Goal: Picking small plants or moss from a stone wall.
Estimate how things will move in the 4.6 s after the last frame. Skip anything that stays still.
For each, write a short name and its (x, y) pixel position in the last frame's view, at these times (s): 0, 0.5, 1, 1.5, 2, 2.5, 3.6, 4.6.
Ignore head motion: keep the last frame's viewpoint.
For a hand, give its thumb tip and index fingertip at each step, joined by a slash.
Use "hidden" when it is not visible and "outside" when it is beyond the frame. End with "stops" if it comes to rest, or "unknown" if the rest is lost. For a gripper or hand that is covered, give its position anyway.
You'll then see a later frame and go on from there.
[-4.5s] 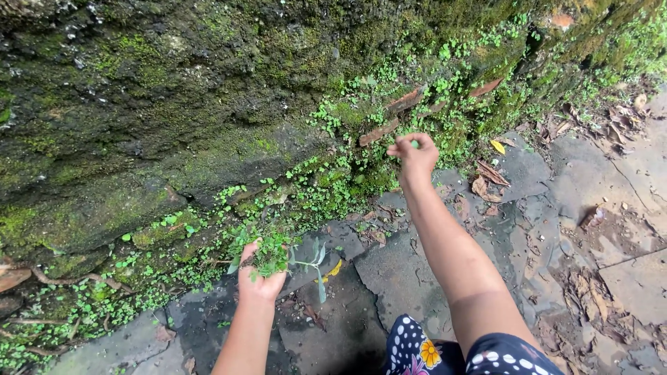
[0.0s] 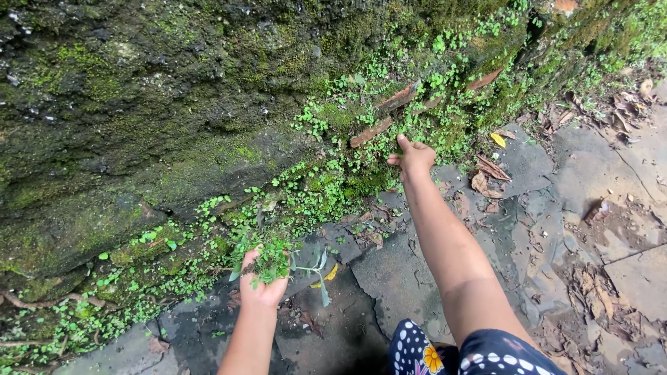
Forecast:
small green plant tuft: hidden (408, 132) (424, 124) (427, 127) (426, 128) (437, 127) (471, 104) (454, 50)
right hand: (405, 136)/(404, 145) (401, 129)/(405, 124) (418, 119)/(421, 115) (415, 125)/(422, 116) (414, 119)/(419, 114) (425, 119)/(428, 115) (458, 92)/(461, 88) (444, 45)/(443, 37)

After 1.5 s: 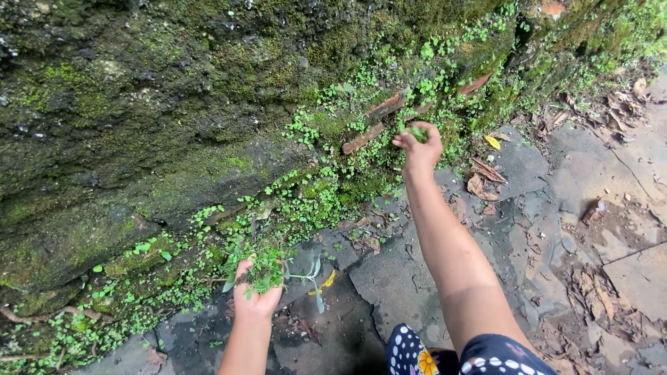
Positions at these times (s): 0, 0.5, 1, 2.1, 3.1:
small green plant tuft: (418, 133) (417, 134) (427, 133) (459, 110) (440, 58)
right hand: (406, 131)/(412, 123) (405, 126)/(409, 121) (415, 126)/(418, 122) (446, 98)/(448, 95) (430, 53)/(429, 46)

